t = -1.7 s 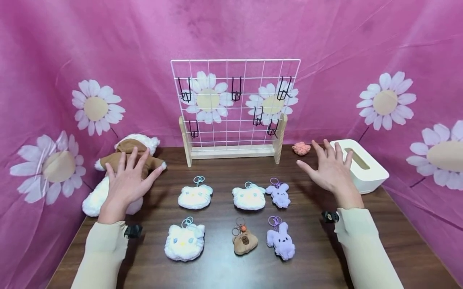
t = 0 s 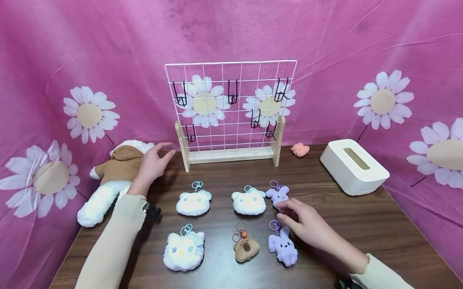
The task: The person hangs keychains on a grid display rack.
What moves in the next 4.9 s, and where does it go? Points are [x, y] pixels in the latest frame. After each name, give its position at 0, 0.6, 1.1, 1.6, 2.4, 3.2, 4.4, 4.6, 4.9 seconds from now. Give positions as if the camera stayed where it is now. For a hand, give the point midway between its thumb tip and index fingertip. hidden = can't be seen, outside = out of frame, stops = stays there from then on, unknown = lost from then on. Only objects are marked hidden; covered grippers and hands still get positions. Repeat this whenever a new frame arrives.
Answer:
purple plush bunny keychain: [284, 248] [284, 248] [284, 248] [284, 251] [283, 253] [283, 239] [281, 203] [282, 199] [283, 194]
left hand: [175, 147] [184, 144] [185, 144] [185, 144] [185, 144] [185, 144] [187, 148] stops
right hand: [281, 213] [280, 226] [280, 229] [281, 232] [282, 228] [290, 221] [294, 194] [295, 187] [294, 180]

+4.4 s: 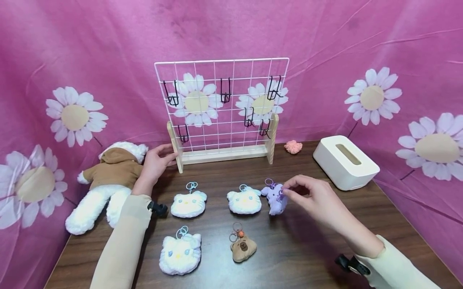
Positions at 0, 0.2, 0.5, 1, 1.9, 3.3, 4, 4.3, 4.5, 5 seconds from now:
purple plush bunny keychain: [277, 201] [278, 197] [279, 193] [278, 180] [272, 159] [264, 152] stops
right hand: [289, 192] [290, 185] [290, 178] [288, 164] [281, 142] [276, 136] stops

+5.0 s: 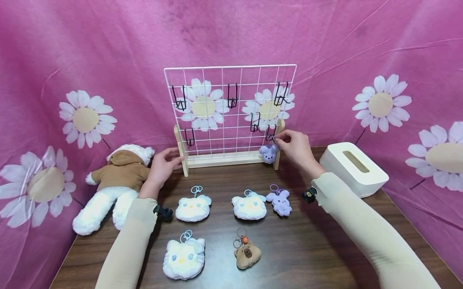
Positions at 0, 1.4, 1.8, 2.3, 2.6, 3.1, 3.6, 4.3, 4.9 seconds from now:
right hand: [283, 138] [282, 180] [279, 186] [279, 190] [279, 191] [280, 191] [281, 191] [278, 188] [280, 184]

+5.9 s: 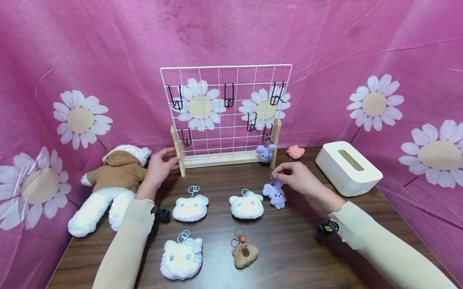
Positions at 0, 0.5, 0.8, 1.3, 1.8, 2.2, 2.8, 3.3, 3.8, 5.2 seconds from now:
purple plush bunny keychain: [276, 195] [273, 190] [271, 185] [267, 176] [260, 163] [256, 153] [254, 149] [253, 148] [252, 146] [249, 143]
right hand: [279, 177] [278, 175] [278, 172] [274, 162] [270, 148] [266, 136] [264, 132] [264, 132] [263, 130] [260, 127]

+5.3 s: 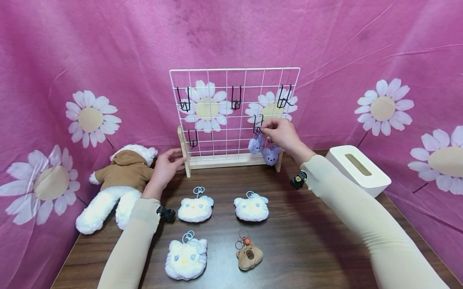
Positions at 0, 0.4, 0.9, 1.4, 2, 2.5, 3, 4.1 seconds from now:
right hand: [267, 129] [268, 130] [273, 138] [264, 163] [258, 190] [252, 209] [248, 221] [248, 236]

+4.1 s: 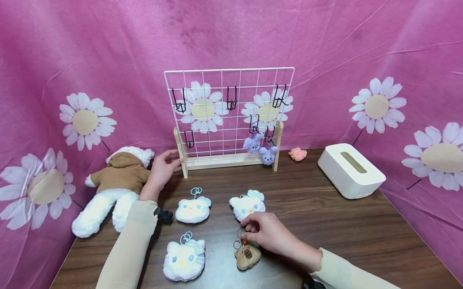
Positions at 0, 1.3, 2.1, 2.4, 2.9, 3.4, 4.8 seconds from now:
brown plush capybara keychain: [247, 257] [248, 259] [247, 258] [248, 258] [248, 258] [248, 257] [237, 226]
right hand: [245, 235] [248, 240] [247, 239] [247, 240] [247, 239] [246, 235] [238, 213]

